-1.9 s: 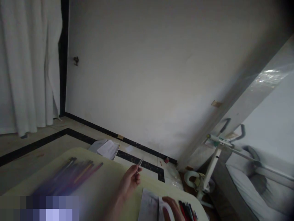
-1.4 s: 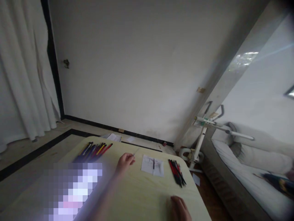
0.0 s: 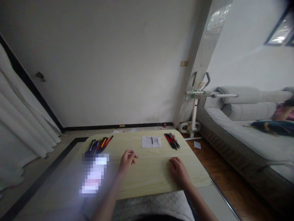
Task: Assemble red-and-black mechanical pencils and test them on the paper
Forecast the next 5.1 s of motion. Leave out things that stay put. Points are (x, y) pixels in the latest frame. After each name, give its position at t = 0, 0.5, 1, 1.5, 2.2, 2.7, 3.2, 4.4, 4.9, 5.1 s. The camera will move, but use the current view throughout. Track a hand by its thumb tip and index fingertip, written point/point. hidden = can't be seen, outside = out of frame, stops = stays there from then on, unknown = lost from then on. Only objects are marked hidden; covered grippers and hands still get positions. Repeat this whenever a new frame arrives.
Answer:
clear-barreled mechanical pencil: (133, 154) (138, 153) (146, 144) (151, 142) (137, 133) (140, 130) (137, 128) (133, 130) stops
black inner pencil tube: (152, 141) (152, 141) (152, 141) (152, 141) (152, 141) (152, 140) (150, 139) (145, 126) (142, 130) (138, 130)
left hand: (136, 153)/(134, 155) (140, 153)/(139, 155) (147, 146)/(146, 148) (150, 141)/(149, 144) (139, 134)/(139, 137) (140, 131)/(140, 133) (135, 130)/(136, 131) (131, 128)/(131, 129) (134, 128)/(134, 128) (133, 129)/(133, 128)
right hand: (173, 165)/(169, 162) (172, 164)/(169, 162) (172, 165)/(167, 162) (170, 160)/(166, 157) (159, 140)/(159, 139) (153, 141)/(153, 139) (153, 140)/(151, 138) (143, 125)/(144, 126) (140, 128)/(140, 129) (140, 130)/(141, 128)

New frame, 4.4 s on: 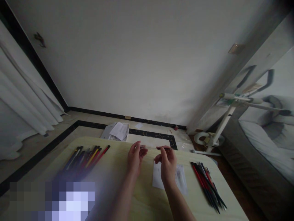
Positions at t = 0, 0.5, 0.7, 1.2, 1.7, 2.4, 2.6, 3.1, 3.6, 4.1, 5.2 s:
clear-barreled mechanical pencil: (142, 147) (146, 148) (144, 147) (145, 147) (142, 148) (142, 147) (142, 147) (142, 147) (143, 148) (149, 150) (150, 151)
black inner pencil tube: (164, 148) (156, 151) (150, 147) (151, 147) (152, 149) (149, 148) (150, 149) (150, 149) (151, 149) hidden hidden
clear pencil front section: hidden hidden hidden (182, 176) (175, 152) (168, 150) (168, 151) (169, 151) (164, 151) hidden hidden
left hand: (140, 145)/(139, 142) (145, 147)/(143, 143) (143, 147)/(141, 143) (142, 147)/(141, 143) (142, 146)/(139, 142) (141, 145)/(138, 142) (142, 145)/(138, 142) (141, 145)/(138, 142) (143, 146)/(139, 142) (146, 147)/(140, 141) (146, 147)/(141, 141)
right hand: (163, 148)/(162, 148) (155, 151)/(154, 149) (156, 155)/(156, 149) (179, 175)/(184, 179) (173, 154)/(174, 155) (168, 152)/(171, 151) (168, 152)/(170, 152) (169, 152)/(171, 152) (165, 153)/(166, 152) (159, 156)/(159, 156) (158, 157)/(158, 159)

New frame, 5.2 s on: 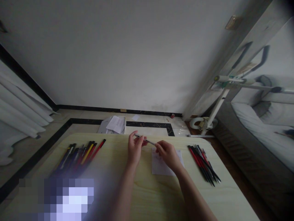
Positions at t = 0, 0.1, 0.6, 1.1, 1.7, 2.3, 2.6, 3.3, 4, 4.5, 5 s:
clear-barreled mechanical pencil: (147, 141) (147, 141) (146, 141) (146, 140) (145, 141) (147, 141) (149, 139) (175, 150) (194, 165) (192, 159) hidden
bunch of red-and-black mechanical pencils: (204, 164) (204, 164) (204, 164) (204, 164) (204, 164) (204, 164) (204, 164) (204, 164) (204, 164) (200, 158) (201, 157)
right hand: (156, 145)/(156, 147) (156, 146)/(156, 146) (155, 147)/(156, 147) (157, 145)/(156, 148) (153, 148)/(155, 154) (153, 150)/(153, 154) (152, 149)/(150, 150) (171, 157)/(168, 157) (199, 178)/(198, 170) (194, 163)/(198, 154) (198, 161)/(203, 151)

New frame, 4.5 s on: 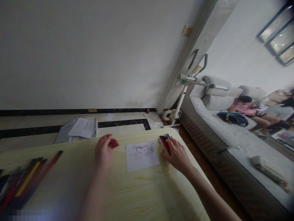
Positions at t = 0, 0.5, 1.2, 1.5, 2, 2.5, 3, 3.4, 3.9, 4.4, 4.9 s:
bunch of red-and-black mechanical pencils: (168, 146) (169, 145) (173, 144) (173, 143) (175, 147) stops
right hand: (165, 152)/(167, 143) (168, 149)/(171, 139) (170, 145)/(173, 135) (170, 143)/(174, 134) (165, 139)/(167, 129) (167, 137)/(166, 132) (179, 140)/(178, 135) (177, 139)/(174, 132) (176, 137)/(170, 131) (178, 139)/(171, 133) (174, 136)/(166, 132)

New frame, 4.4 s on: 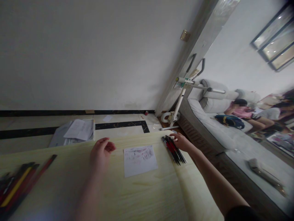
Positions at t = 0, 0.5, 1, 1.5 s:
right hand: (176, 142)/(170, 136) (173, 139)/(164, 135) (169, 140)/(161, 136) (166, 142)/(161, 138)

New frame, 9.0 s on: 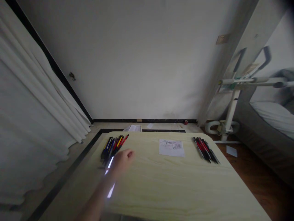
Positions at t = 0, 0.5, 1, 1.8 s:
red-and-black mechanical pencil: (123, 143) (126, 138) (144, 137) (153, 129)
left hand: (135, 154)/(134, 159) (124, 140)/(124, 142) (143, 136)/(143, 138) (152, 129)/(152, 135)

